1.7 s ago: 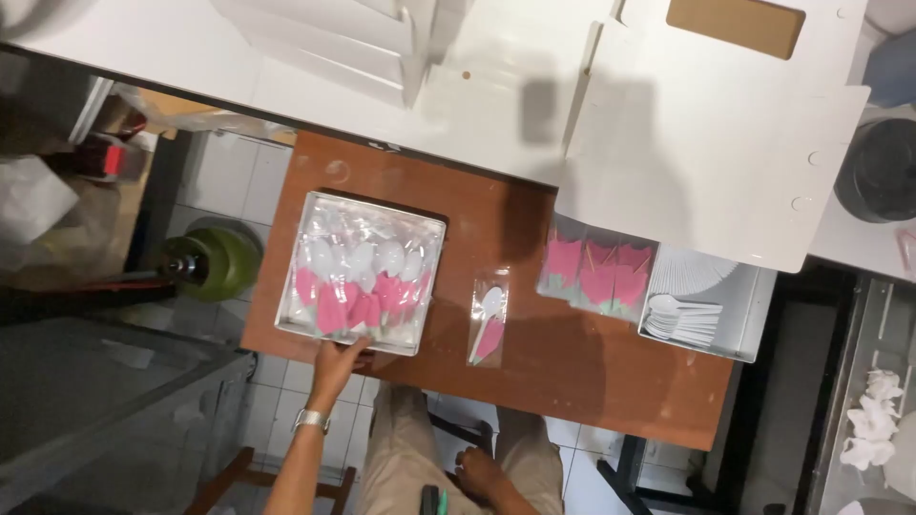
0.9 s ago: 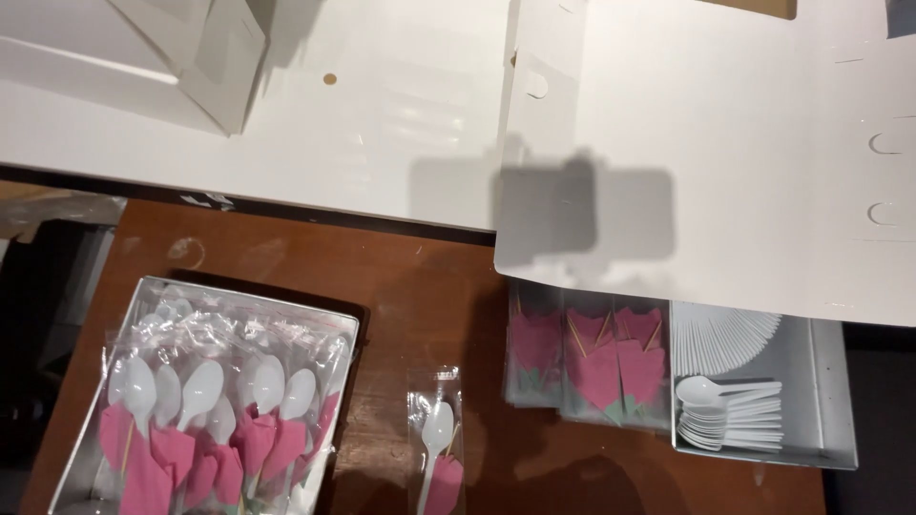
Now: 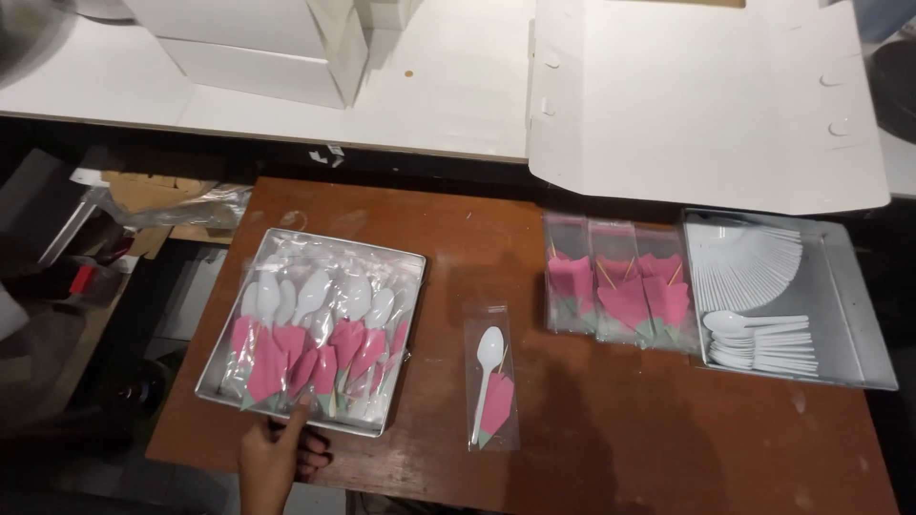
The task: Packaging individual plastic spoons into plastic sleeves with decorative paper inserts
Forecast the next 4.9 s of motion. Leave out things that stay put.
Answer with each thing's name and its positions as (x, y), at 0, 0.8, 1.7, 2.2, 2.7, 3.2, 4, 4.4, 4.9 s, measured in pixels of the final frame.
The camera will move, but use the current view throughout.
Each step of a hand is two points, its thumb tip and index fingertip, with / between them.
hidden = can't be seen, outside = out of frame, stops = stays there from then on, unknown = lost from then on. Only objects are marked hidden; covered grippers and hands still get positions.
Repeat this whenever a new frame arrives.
square metal tray of packaged spoons: (312, 329) (341, 346) (341, 346) (341, 346) (341, 346) (341, 346) (341, 346) (342, 352) (363, 349)
clear packet with spoon and pink insert: (491, 381) (500, 384) (494, 394) (484, 399) (363, 349) (360, 362) (388, 366) (392, 370) hidden
left hand: (309, 400)/(314, 441) (491, 424)/(481, 402) (368, 407)/(324, 373) (300, 397)/(226, 338) (290, 413)/(217, 358) (317, 391)/(233, 343) (295, 387)/(238, 349) (270, 391)/(198, 346) (264, 392)/(262, 363)

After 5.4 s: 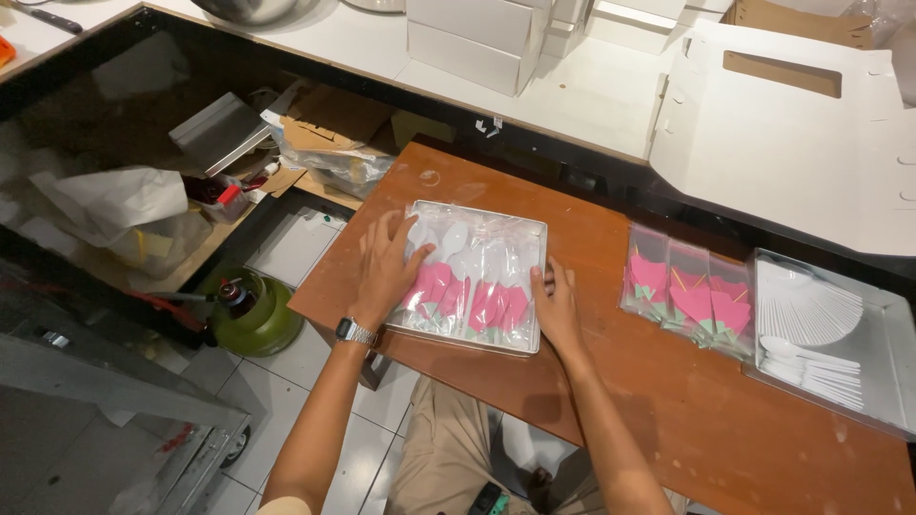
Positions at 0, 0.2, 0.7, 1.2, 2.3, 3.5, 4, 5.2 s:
square metal tray of packaged spoons: (467, 276) (471, 274) (476, 271) (460, 253) (441, 232) stops
clear sleeve with pink paper tulip: hidden hidden hidden hidden (696, 277) (608, 261) (606, 289) (596, 304)
white plastic spoon: hidden hidden hidden hidden hidden hidden (805, 339) (652, 212)
left hand: (431, 246)/(417, 221) (442, 285)/(431, 243) (420, 287)/(409, 259) (403, 264)/(408, 236) (518, 313)/(537, 300) (615, 238)/(617, 238) (627, 254)/(632, 251) (627, 267)/(619, 262)
right hand: (536, 269)/(549, 261) (521, 281)/(546, 258) (541, 316)/(549, 290) (520, 297)/(530, 276) (648, 302)/(656, 283) (629, 292)/(628, 291) (796, 341)/(796, 331) (665, 203)/(666, 198)

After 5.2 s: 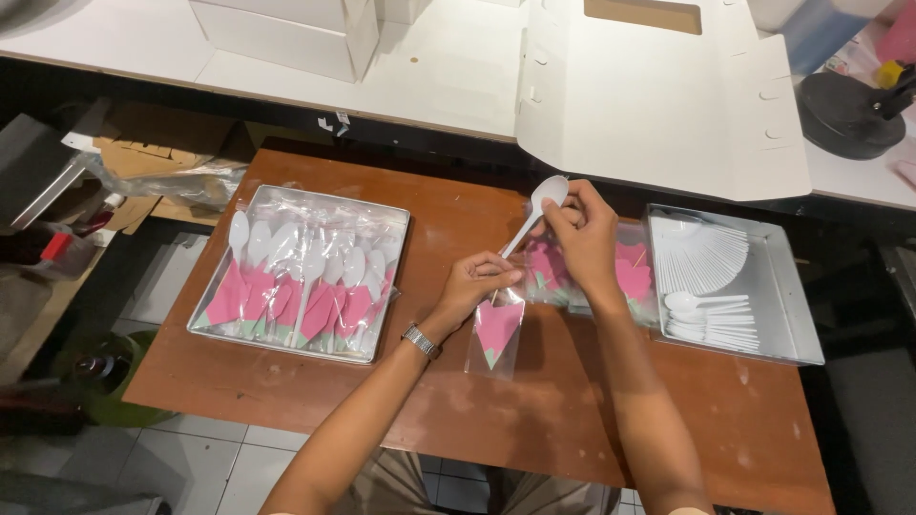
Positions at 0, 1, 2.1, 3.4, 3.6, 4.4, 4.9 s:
clear sleeve with pink paper tulip: (497, 323) (487, 312) (500, 315) (499, 309) (499, 301) (355, 310) (359, 307)
white plastic spoon: (534, 215) (505, 237) (534, 233) (509, 261) (501, 276) (355, 293) (364, 287)
left hand: (521, 277)/(514, 268) (514, 267)/(520, 262) (514, 314)/(514, 247) (521, 290)/(519, 256) (517, 279)/(518, 254) (372, 295)/(354, 264) (368, 303)/(360, 281)
right hand: (545, 202)/(545, 196) (515, 215)/(516, 209) (546, 204)/(544, 202) (515, 227)/(519, 219) (510, 224)/(514, 235) (579, 306)/(568, 318) (608, 301)/(596, 316)

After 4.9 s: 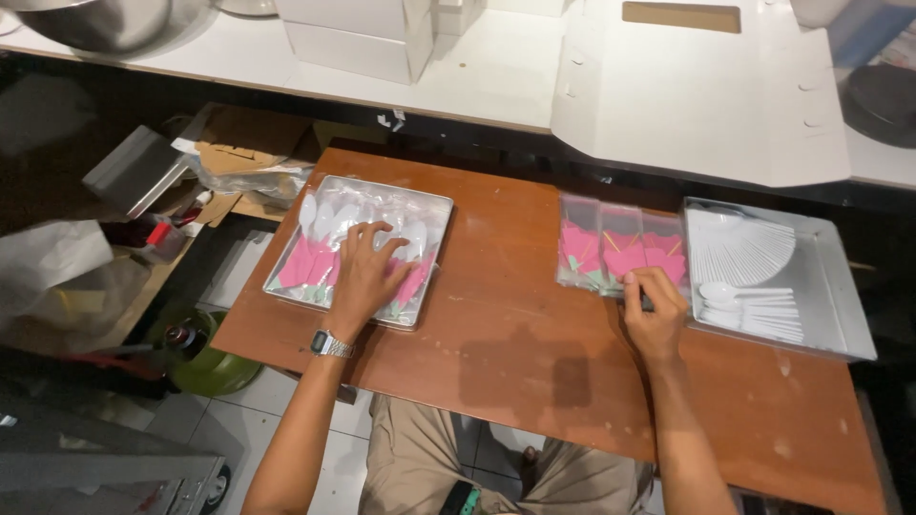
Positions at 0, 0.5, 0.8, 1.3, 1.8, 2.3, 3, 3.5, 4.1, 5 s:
clear sleeve with pink paper tulip: hidden (623, 248) (624, 249) (548, 260) (531, 283) (527, 279) (504, 271) (515, 272) (525, 282) (526, 292)
white plastic spoon: hidden hidden hidden hidden hidden (726, 286) (728, 277) (673, 218) (608, 220) (580, 238)
left hand: (412, 266)/(406, 246) (505, 312)/(500, 311) (551, 292)/(553, 286) (540, 233)/(544, 236) (545, 253)/(553, 249) (543, 243)/(549, 241) (514, 224)/(542, 229) (534, 240)/(553, 241) (550, 258)/(552, 247) (546, 272)/(559, 251)
right hand: (631, 271)/(620, 285) (605, 276)/(608, 263) (580, 280)/(579, 278) (551, 301)/(550, 301) (737, 280)/(722, 260) (714, 291)/(712, 281) (720, 278)/(720, 273) (703, 206)/(715, 193) (643, 218)/(651, 217) (603, 219)/(609, 216)

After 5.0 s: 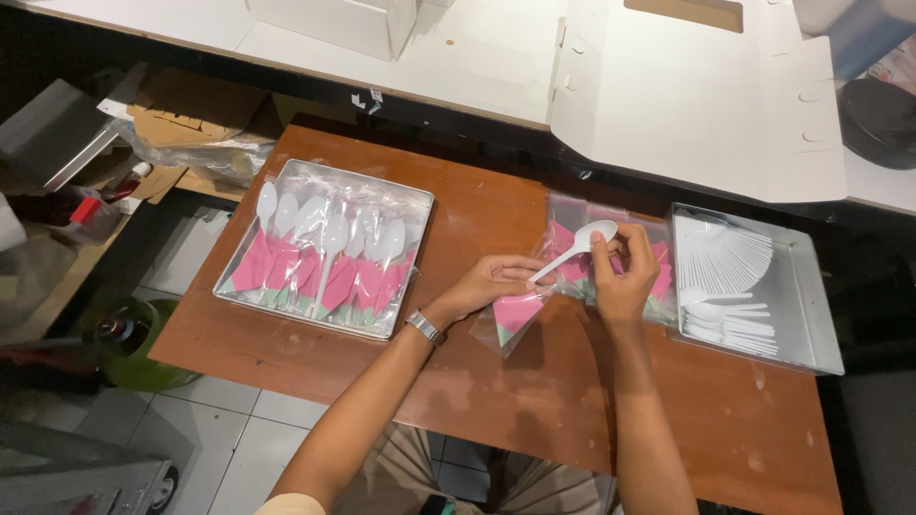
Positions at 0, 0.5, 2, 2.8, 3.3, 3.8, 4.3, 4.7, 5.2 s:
clear sleeve with pink paper tulip: (512, 309) (517, 314) (519, 316) (520, 304) (523, 294) (530, 287) (483, 278) (320, 268) (330, 259)
white plastic spoon: (572, 252) (584, 252) (562, 260) (565, 260) (566, 264) (555, 275) (491, 266) (313, 243) (337, 244)
left hand: (536, 289)/(549, 265) (527, 312)/(543, 249) (534, 322)/(550, 246) (532, 308)/(549, 262) (532, 310)/(545, 279) (530, 318)/(552, 269) (489, 270)/(490, 251) (334, 260)/(317, 235) (386, 278)/(390, 267)
right hand: (598, 234)/(604, 231) (615, 233)/(618, 226) (583, 241)/(586, 231) (582, 243)/(591, 220) (588, 238)/(594, 228) (582, 237)/(584, 244) (596, 239)/(583, 237) (573, 248)/(563, 250) (682, 239)/(663, 252)

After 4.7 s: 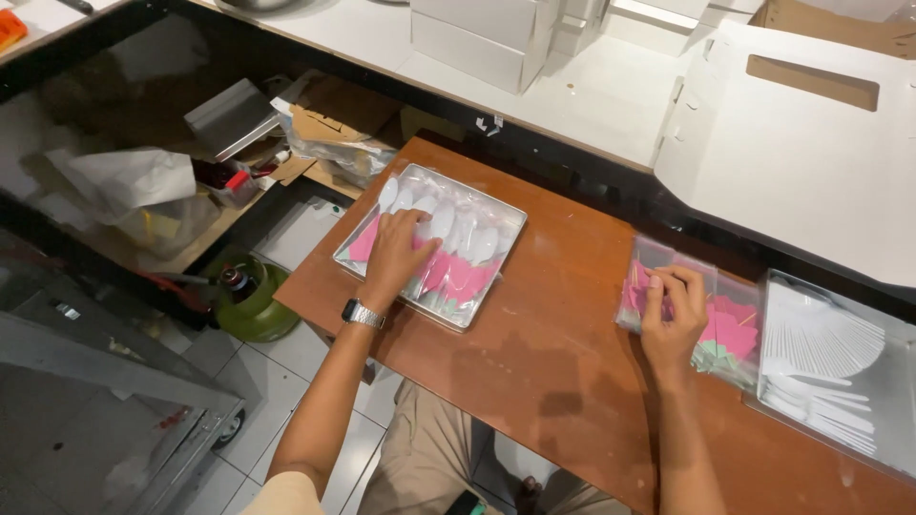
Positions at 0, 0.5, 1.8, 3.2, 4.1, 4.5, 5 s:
white plastic spoon: (421, 229) (440, 234) stops
clear sleeve with pink paper tulip: hidden (749, 326) (590, 294) (579, 320) (580, 324) (589, 314) (590, 315)
white plastic spoon: hidden hidden hidden (697, 286) (661, 295) (642, 298) (610, 307)
left hand: (438, 244)/(430, 221) (482, 264)/(488, 255) (608, 256)/(619, 264) (631, 312)/(627, 297) (624, 321)/(636, 296) (627, 307)/(636, 282) (623, 301)/(627, 281)
right hand: (657, 275)/(647, 276) (774, 288)/(751, 297) (741, 295)/(732, 289) (733, 288)/(746, 288) (686, 285)/(699, 265) (671, 284)/(687, 266) (657, 280)/(648, 281)

